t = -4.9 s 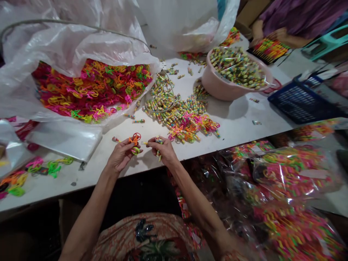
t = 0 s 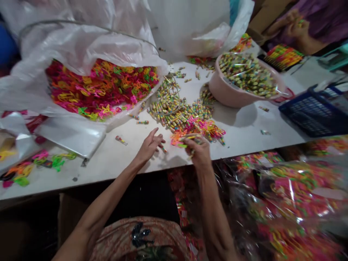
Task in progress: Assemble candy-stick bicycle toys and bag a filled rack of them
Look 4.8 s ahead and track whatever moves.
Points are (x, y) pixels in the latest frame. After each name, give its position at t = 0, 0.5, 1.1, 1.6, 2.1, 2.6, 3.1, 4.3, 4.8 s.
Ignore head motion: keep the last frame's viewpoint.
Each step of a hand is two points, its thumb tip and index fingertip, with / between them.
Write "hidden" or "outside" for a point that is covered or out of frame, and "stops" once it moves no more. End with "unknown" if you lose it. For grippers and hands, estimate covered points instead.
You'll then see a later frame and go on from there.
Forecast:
pink toy bicycle: hidden hidden (112, 110) (140, 147) (147, 156) (150, 160) (162, 139) stops
yellow toy bicycle with pink and green wheels: hidden hidden hidden hidden hidden hidden hidden (129, 144) (135, 153)
bunch of candy sticks: (194, 143) (160, 140) (165, 146) (160, 147) (166, 153) (169, 158) (171, 137) (151, 147) (157, 152)
left hand: (164, 137)/(163, 133) (114, 113)/(119, 113) (111, 109)/(112, 102) (141, 147)/(138, 141) (148, 155)/(148, 147) (154, 159)/(153, 152) (128, 136)/(129, 131) (130, 146)/(130, 147) (137, 155)/(137, 154)
right hand: (183, 137)/(186, 137) (156, 120)/(154, 131) (163, 147)/(165, 148) (151, 148)/(153, 148) (157, 157)/(155, 157) (157, 164)/(157, 162) (160, 136)/(161, 140) (140, 145)/(143, 146) (148, 150)/(148, 151)

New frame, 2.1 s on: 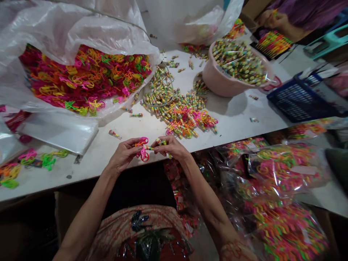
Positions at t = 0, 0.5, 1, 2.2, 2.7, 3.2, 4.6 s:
pink toy bicycle: (144, 149) (147, 152) (158, 131) (158, 129) (158, 129) (158, 129) hidden
yellow toy bicycle with pink and green wheels: hidden hidden hidden (125, 138) (131, 146) (132, 146) hidden
bunch of candy sticks: (163, 144) (165, 149) (166, 128) (147, 139) (153, 143) (155, 145) (148, 122)
left hand: (145, 147)/(144, 139) (151, 150)/(149, 144) (123, 129)/(124, 124) (125, 139)/(126, 141) (133, 148)/(134, 147) (135, 149)/(136, 148) (127, 108)/(131, 107)
right hand: (153, 149)/(151, 148) (154, 155)/(154, 154) (155, 128)/(157, 132) (136, 138)/(139, 138) (144, 142)/(145, 143) (145, 142)/(147, 145) (138, 120)/(141, 122)

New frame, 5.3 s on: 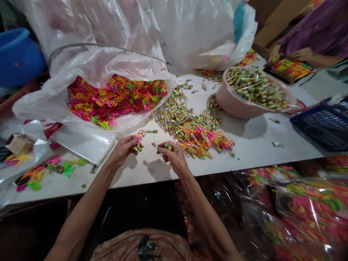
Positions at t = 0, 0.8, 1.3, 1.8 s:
toy bicycle with red and green wheels: (139, 141) (150, 159) (150, 159) (153, 154)
bunch of candy sticks: (167, 149) (170, 159) (170, 158) (171, 153)
left hand: (140, 140)/(140, 141) (152, 158)/(147, 157) (154, 158)/(150, 158) (153, 151)/(150, 154)
right hand: (158, 147)/(159, 147) (160, 161)/(159, 161) (160, 160)/(160, 159) (159, 157)/(162, 155)

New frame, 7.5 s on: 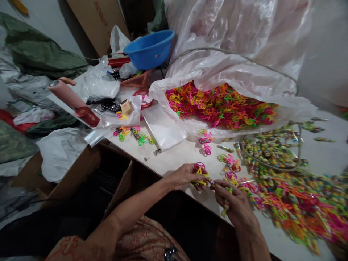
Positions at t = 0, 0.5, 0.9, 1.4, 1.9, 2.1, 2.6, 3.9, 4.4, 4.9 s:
yellow toy bicycle with magenta wheel: (201, 176) (209, 182) (240, 199) (220, 182) (209, 180) (223, 188) (243, 202) (267, 193) stops
tangled pink and yellow toy bicycles: (206, 142) (206, 142) (206, 142) (206, 142) (206, 142) (206, 142) (206, 142) (205, 143) (199, 154) (191, 167)
bunch of candy sticks: (227, 196) (230, 194) (243, 209) (231, 197) (241, 202) (236, 205) (245, 215) (305, 208) (229, 196) (240, 198)
left hand: (210, 180)/(206, 176) (213, 184)/(208, 178) (218, 191)/(214, 185) (217, 181)/(219, 180) (212, 175)/(209, 174) (216, 183)/(210, 176) (220, 194)/(218, 187) (211, 151)/(215, 151) (208, 151)/(202, 151) (203, 156)/(204, 162)
right hand: (214, 184)/(213, 183) (218, 187)/(217, 186) (226, 194)/(224, 194) (225, 181)/(225, 180) (226, 184)/(226, 183) (224, 191)/(222, 191) (232, 198)/(228, 198) (281, 189)/(272, 190) (228, 180)/(222, 179) (239, 183)/(242, 185)

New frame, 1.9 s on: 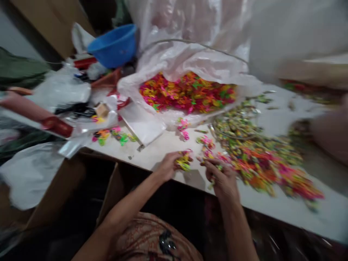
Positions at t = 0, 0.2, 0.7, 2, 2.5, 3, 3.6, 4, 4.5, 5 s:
yellow toy bicycle with magenta wheel: (184, 161) (195, 165) (212, 172) (228, 160) stops
tangled pink and yellow toy bicycles: (183, 129) (183, 129) (183, 129) (184, 130) (179, 140) (174, 154) (189, 165) (193, 163) (198, 161) (197, 165)
bunch of candy sticks: (215, 173) (212, 177) (220, 183) (260, 164) (206, 171) (215, 170) (214, 177) (214, 176) (216, 176) (217, 180)
left hand: (189, 156)/(188, 157) (194, 162)/(190, 158) (199, 171)/(197, 166) (188, 136)/(193, 135) (185, 136)/(180, 137) (181, 142)/(183, 147) (197, 167)/(194, 158) (202, 164)/(199, 158) (208, 164)/(203, 159) (206, 168)/(204, 161)
right hand: (202, 161)/(203, 161) (202, 167)/(201, 168) (208, 172)/(207, 173) (242, 154)/(237, 156) (203, 158)/(200, 158) (212, 158)/(215, 159) (209, 162)/(209, 165) (207, 159)/(209, 163) (209, 160)/(213, 164) (211, 162)/(213, 166)

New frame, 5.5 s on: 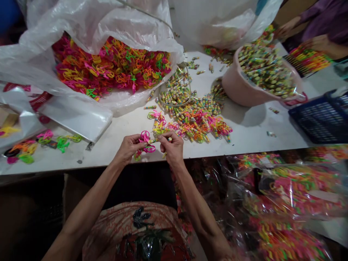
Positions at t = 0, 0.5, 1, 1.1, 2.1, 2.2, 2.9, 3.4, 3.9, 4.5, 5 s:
tangled pink and yellow toy bicycles: (144, 144) (147, 139) (151, 140) (150, 140) (153, 143) (150, 143) (144, 143) (148, 145) (141, 145) (141, 147) (143, 144)
bunch of candy sticks: (167, 144) (169, 141) (169, 147) (168, 152) (164, 156) (163, 156) (160, 156) (159, 156) (165, 155) (165, 157) hidden
left hand: (152, 144)/(149, 140) (149, 140)/(150, 134) (149, 146)/(148, 132) (148, 147)/(146, 131) (153, 147)/(149, 141) (152, 147)/(148, 142) (141, 149)/(138, 143) (146, 147)/(145, 138) (141, 145)/(140, 138) (144, 148)/(140, 141) (141, 145)/(140, 139)
right hand: (157, 135)/(161, 138) (161, 130)/(166, 133) (164, 131)/(163, 131) (161, 137)/(160, 132) (158, 142)/(158, 128) (157, 141)/(159, 129) (153, 138)/(159, 134) (156, 139)/(161, 134) (153, 145)/(157, 141) (146, 147)/(144, 131) (147, 140)/(144, 127)

